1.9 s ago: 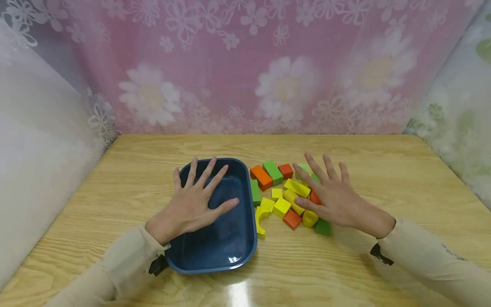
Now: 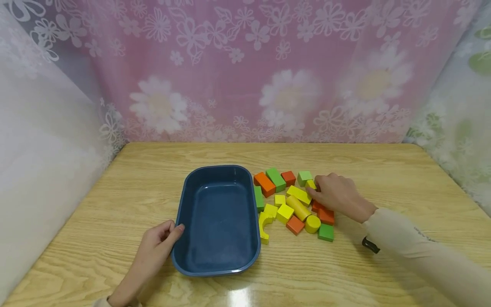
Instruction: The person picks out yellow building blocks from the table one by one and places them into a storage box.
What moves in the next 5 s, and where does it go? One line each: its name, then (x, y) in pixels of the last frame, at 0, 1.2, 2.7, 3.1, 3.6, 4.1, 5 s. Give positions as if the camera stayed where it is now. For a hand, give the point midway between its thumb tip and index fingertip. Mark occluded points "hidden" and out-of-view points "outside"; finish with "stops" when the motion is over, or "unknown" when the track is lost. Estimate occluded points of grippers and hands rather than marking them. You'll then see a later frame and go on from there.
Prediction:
small yellow rectangular block: (311, 185) (295, 177) (218, 222) (212, 232) (209, 240) stops
right hand: (319, 193) (305, 184) (229, 224) (222, 233) (219, 243) (221, 239) (304, 203)

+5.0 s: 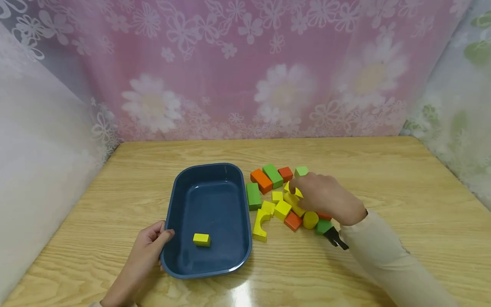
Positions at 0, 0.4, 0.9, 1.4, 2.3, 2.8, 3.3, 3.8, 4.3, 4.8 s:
long yellow cylinder block: (294, 203) (294, 203) (290, 198) (275, 185) (208, 202) (206, 222) (207, 223) (210, 225) (207, 233) (207, 233)
right hand: (301, 199) (298, 199) (291, 199) (275, 185) (211, 204) (209, 225) (209, 226) (209, 217) (242, 197) (290, 197)

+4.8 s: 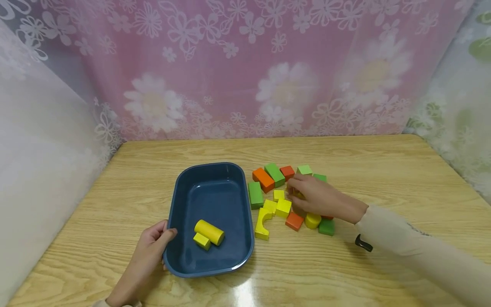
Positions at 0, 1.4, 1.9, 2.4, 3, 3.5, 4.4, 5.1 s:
long flat yellow block: hidden (296, 188) (266, 178) (223, 172) (207, 188) (212, 191) (211, 191) (216, 190)
right hand: (293, 197) (304, 195) (276, 185) (235, 179) (217, 193) (220, 191) (218, 191) (238, 181)

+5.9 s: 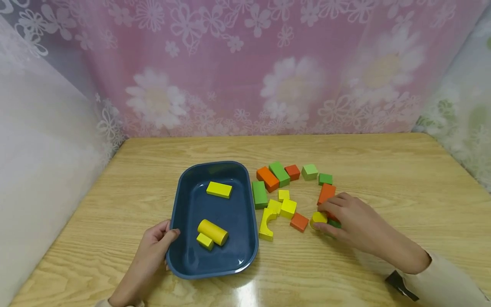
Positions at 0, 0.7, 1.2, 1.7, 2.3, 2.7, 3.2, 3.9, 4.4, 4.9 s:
short yellow cylinder block: (318, 220) (317, 221) (317, 219) (315, 219) (285, 195) (245, 183) (218, 200) (212, 208) stops
right hand: (320, 218) (317, 223) (317, 222) (316, 220) (285, 195) (245, 185) (219, 203) (215, 209) stops

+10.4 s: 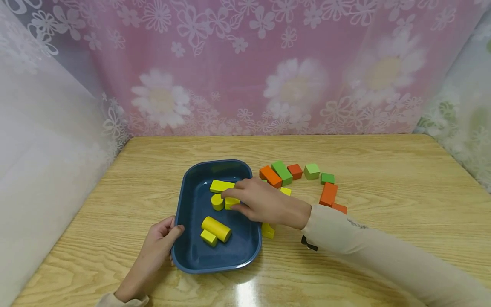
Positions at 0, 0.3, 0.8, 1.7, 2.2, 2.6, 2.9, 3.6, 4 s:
right hand: (233, 204) (232, 206) (233, 209) (233, 208) (232, 208) (233, 209) (232, 206) (251, 191) (281, 183)

